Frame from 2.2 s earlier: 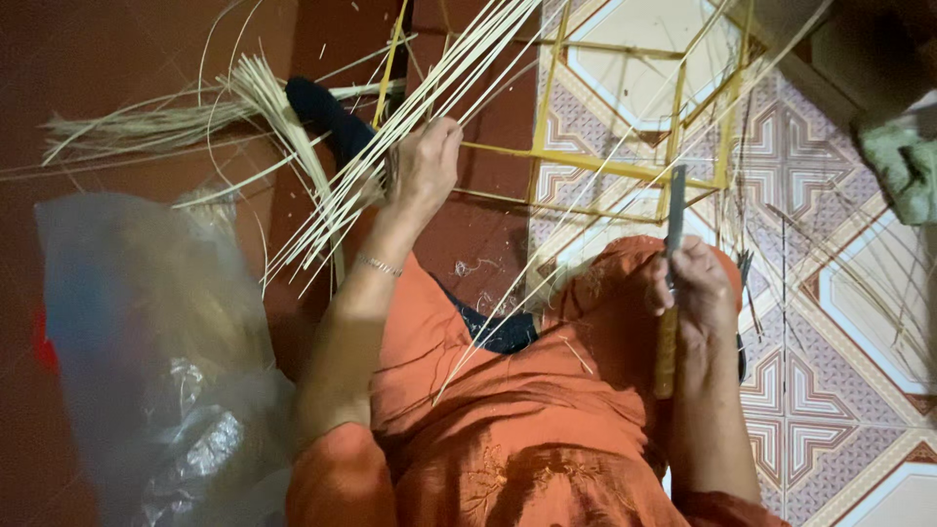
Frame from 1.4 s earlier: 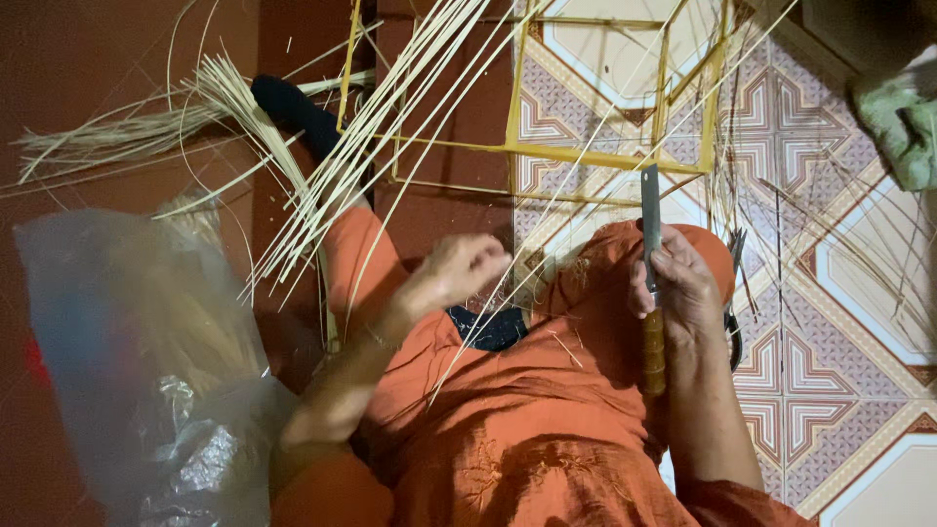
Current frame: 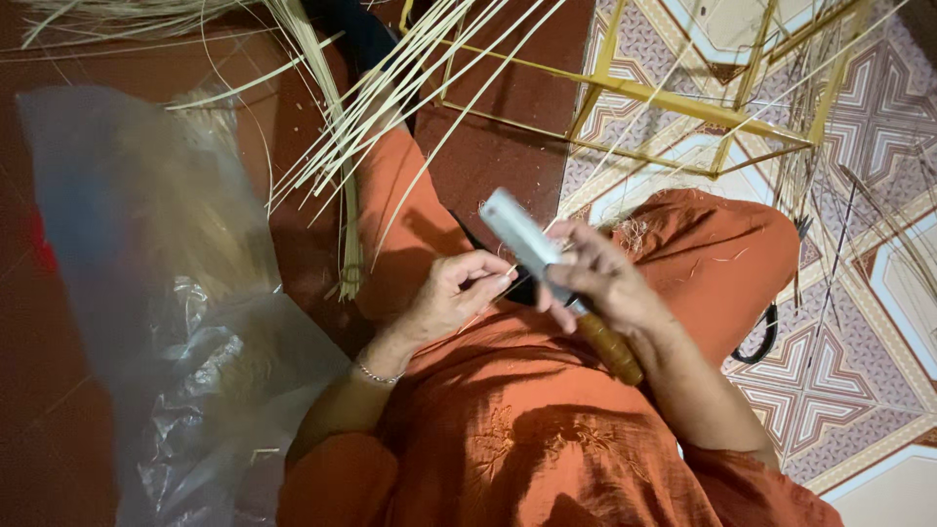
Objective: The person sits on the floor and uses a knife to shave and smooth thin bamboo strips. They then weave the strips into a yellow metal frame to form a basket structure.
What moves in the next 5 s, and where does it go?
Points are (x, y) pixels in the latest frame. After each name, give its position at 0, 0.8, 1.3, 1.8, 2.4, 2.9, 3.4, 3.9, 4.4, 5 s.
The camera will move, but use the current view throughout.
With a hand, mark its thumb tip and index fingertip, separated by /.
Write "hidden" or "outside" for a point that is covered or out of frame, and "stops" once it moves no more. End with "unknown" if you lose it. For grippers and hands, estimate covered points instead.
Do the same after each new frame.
cleaver knife with wooden handle: (562, 288) (525, 323) (522, 315) (535, 290) (546, 282) (563, 253) (598, 236) (616, 237) (558, 296) (599, 267)
long thin bamboo strip: (593, 173) (554, 220) (547, 217) (554, 196) (573, 182) (578, 172) (598, 180) (646, 169) (588, 225) (600, 225)
left hand: (504, 283)/(510, 277) (488, 304)/(493, 295) (483, 313)/(486, 310) (468, 329)/(476, 323) (460, 317)/(465, 312) (440, 338)/(441, 335) (437, 363)/(441, 364) (472, 332)/(467, 296) (501, 298)/(506, 287) (459, 338)/(465, 330)
right hand: (552, 272)/(538, 250) (512, 307)/(502, 289) (512, 299)/(503, 285) (523, 267)/(521, 256) (530, 257)/(527, 245) (550, 226)/(550, 212) (591, 207)/(597, 197) (609, 205)/(615, 193) (546, 273)/(549, 258) (591, 244)/(597, 232)

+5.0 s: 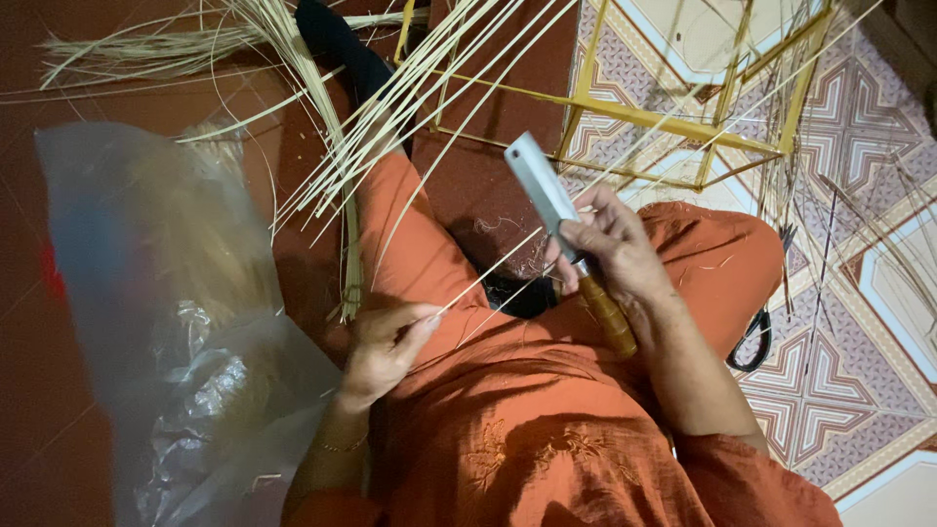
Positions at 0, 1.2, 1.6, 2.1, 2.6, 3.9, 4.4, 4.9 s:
cleaver knife with wooden handle: (572, 247) (616, 245) (602, 262) (633, 249) (681, 233) (589, 285) (580, 299) (603, 280)
long thin bamboo strip: (571, 202) (604, 210) (583, 231) (588, 241) (586, 246) (585, 232) (608, 239) (608, 237)
left hand: (434, 322)/(440, 313) (450, 313)/(456, 301) (454, 320)/(460, 314) (435, 344)/(435, 334) (410, 355)/(415, 347) (497, 304)/(507, 300) (511, 314)/(520, 304) (476, 341)/(485, 330)
right hand: (564, 223)/(571, 212) (606, 227)/(612, 222) (600, 239)/(603, 224) (633, 230)/(635, 215) (688, 212)/(696, 200) (581, 268)/(569, 250) (577, 282)/(570, 281) (600, 260)/(591, 260)

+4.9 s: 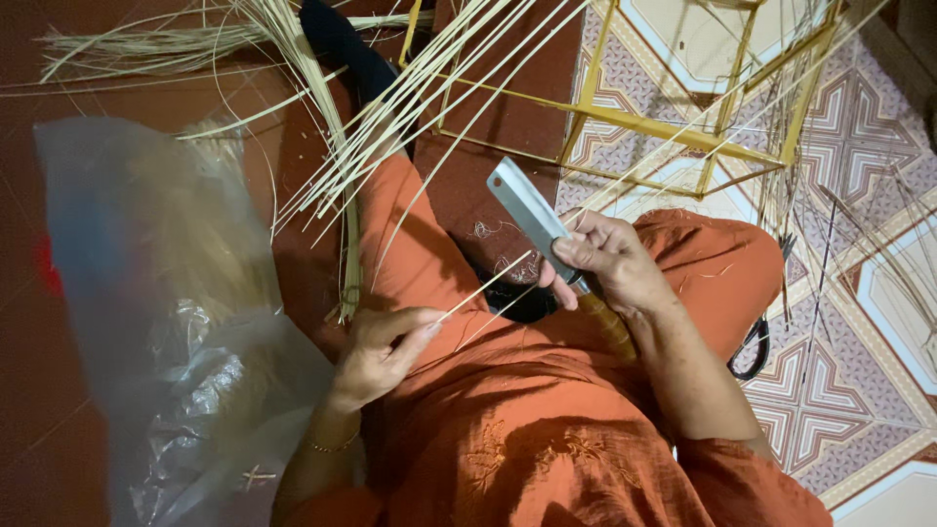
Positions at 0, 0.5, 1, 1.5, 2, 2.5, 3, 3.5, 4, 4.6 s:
cleaver knife with wooden handle: (567, 263) (586, 238) (535, 272) (563, 256) (638, 208) (606, 236) (638, 202) (539, 289) (540, 288) (572, 256)
long thin bamboo strip: (571, 218) (555, 225) (542, 227) (546, 231) (552, 227) (497, 207) (572, 197) (573, 190) (570, 200) (570, 209)
left hand: (434, 327)/(444, 315) (395, 351)/(404, 334) (452, 314)/(458, 298) (431, 326)/(438, 313) (372, 346)/(379, 330) (409, 293)/(428, 289) (418, 309)/(430, 306) (478, 291)/(484, 284) (479, 297)/(487, 287) (439, 333)/(449, 317)
right hand: (563, 243)/(555, 243) (588, 218)/(574, 215) (528, 254)/(521, 258) (560, 235)/(553, 237) (635, 188)/(624, 182) (606, 229)/(596, 185) (634, 170)/(642, 154) (524, 269)/(510, 242) (527, 262)/(519, 263) (563, 233)/(563, 238)

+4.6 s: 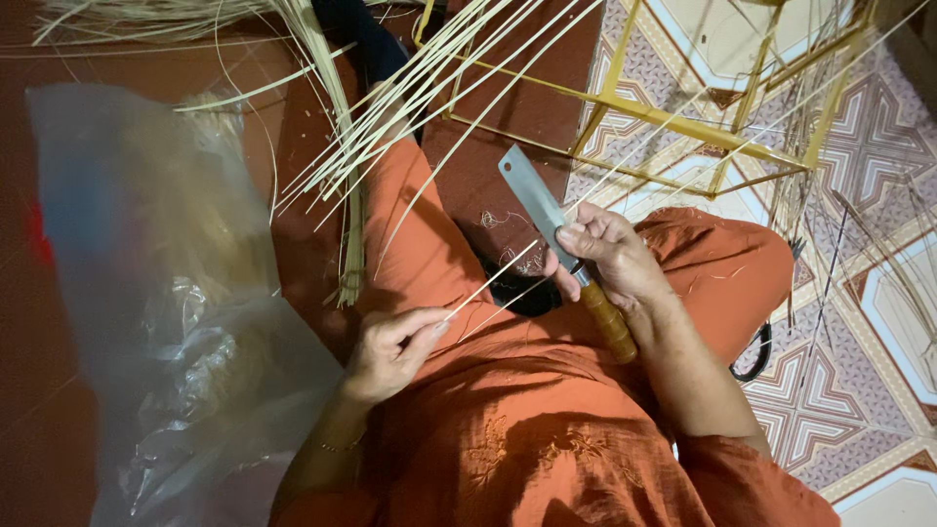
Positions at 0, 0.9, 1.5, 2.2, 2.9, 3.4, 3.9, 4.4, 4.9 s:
cleaver knife with wooden handle: (571, 256) (524, 281) (557, 260) (596, 222) (552, 259) (585, 245) (624, 223) (627, 241) (704, 201)
long thin bamboo strip: (571, 209) (540, 219) (547, 223) (550, 216) (546, 216) (563, 219) (559, 227) (515, 192) (598, 198)
left hand: (436, 328)/(447, 313) (468, 291)/(474, 281) (430, 328)/(438, 313) (387, 336)/(393, 322) (461, 286)/(469, 274) (429, 315)/(439, 304) (403, 330)/(409, 313) (403, 300)/(409, 290) (407, 304)/(416, 294)
right hand: (563, 233)/(562, 237) (512, 259)/(504, 258) (550, 234)/(549, 236) (593, 198)/(588, 199) (543, 234)/(540, 236) (583, 217)/(579, 215) (624, 198)/(619, 201) (629, 212)/(618, 194) (708, 164)/(711, 149)

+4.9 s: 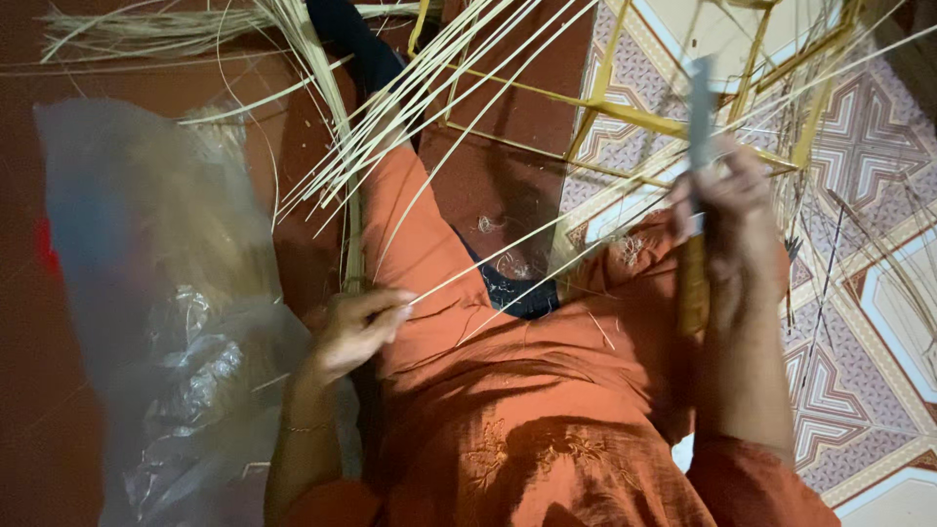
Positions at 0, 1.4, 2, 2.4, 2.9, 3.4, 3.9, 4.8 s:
cleaver knife with wooden handle: (697, 202) (512, 319) (545, 275) (515, 317) (530, 285) (533, 274) (550, 246) (515, 302)
long thin bamboo strip: (593, 201) (561, 196) (560, 198) (562, 199) (559, 195) (555, 196) (577, 181) (544, 202)
left hand: (406, 310)/(415, 299) (472, 300)/(480, 291) (459, 318)/(468, 309) (467, 314)/(474, 306) (445, 331)/(456, 321) (423, 345)/(435, 338) (443, 332)/(446, 308) (478, 281)/(491, 268)
right hand: (700, 165)/(703, 151) (491, 298)/(481, 283) (532, 248)/(530, 247) (498, 291)/(496, 285) (513, 264)/(513, 261) (523, 245)/(524, 240) (542, 219)/(541, 210) (502, 278)/(490, 262)

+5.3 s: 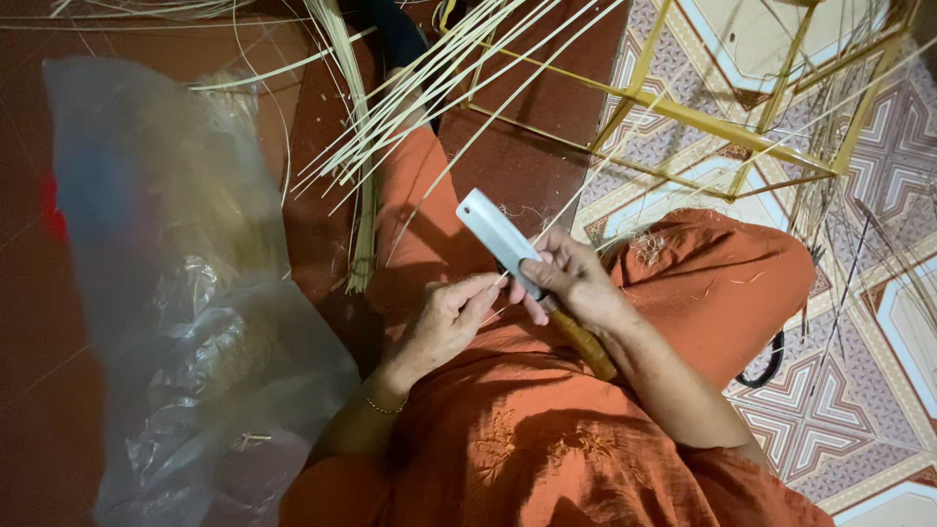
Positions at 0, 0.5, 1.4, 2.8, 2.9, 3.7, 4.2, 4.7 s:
cleaver knife with wooden handle: (539, 287) (544, 286) (583, 244) (592, 240) (601, 236) (573, 261) (647, 228) (761, 188)
long thin bamboo strip: (571, 201) (575, 205) (590, 198) (600, 198) (602, 198) (578, 213) (575, 224) (532, 202)
left hand: (493, 287)/(503, 276) (489, 297)/(504, 290) (446, 322)/(464, 318) (444, 304)/(449, 297) (433, 307)/(440, 307) (451, 307)/(459, 297) (404, 317)/(409, 312) (391, 306)/(399, 302)
right hand: (526, 263)/(524, 261) (536, 259)/(537, 255) (579, 217)/(580, 214) (588, 210)/(590, 211) (599, 207)/(602, 206) (571, 231)/(572, 227) (650, 198)/(652, 196) (770, 162)/(776, 150)

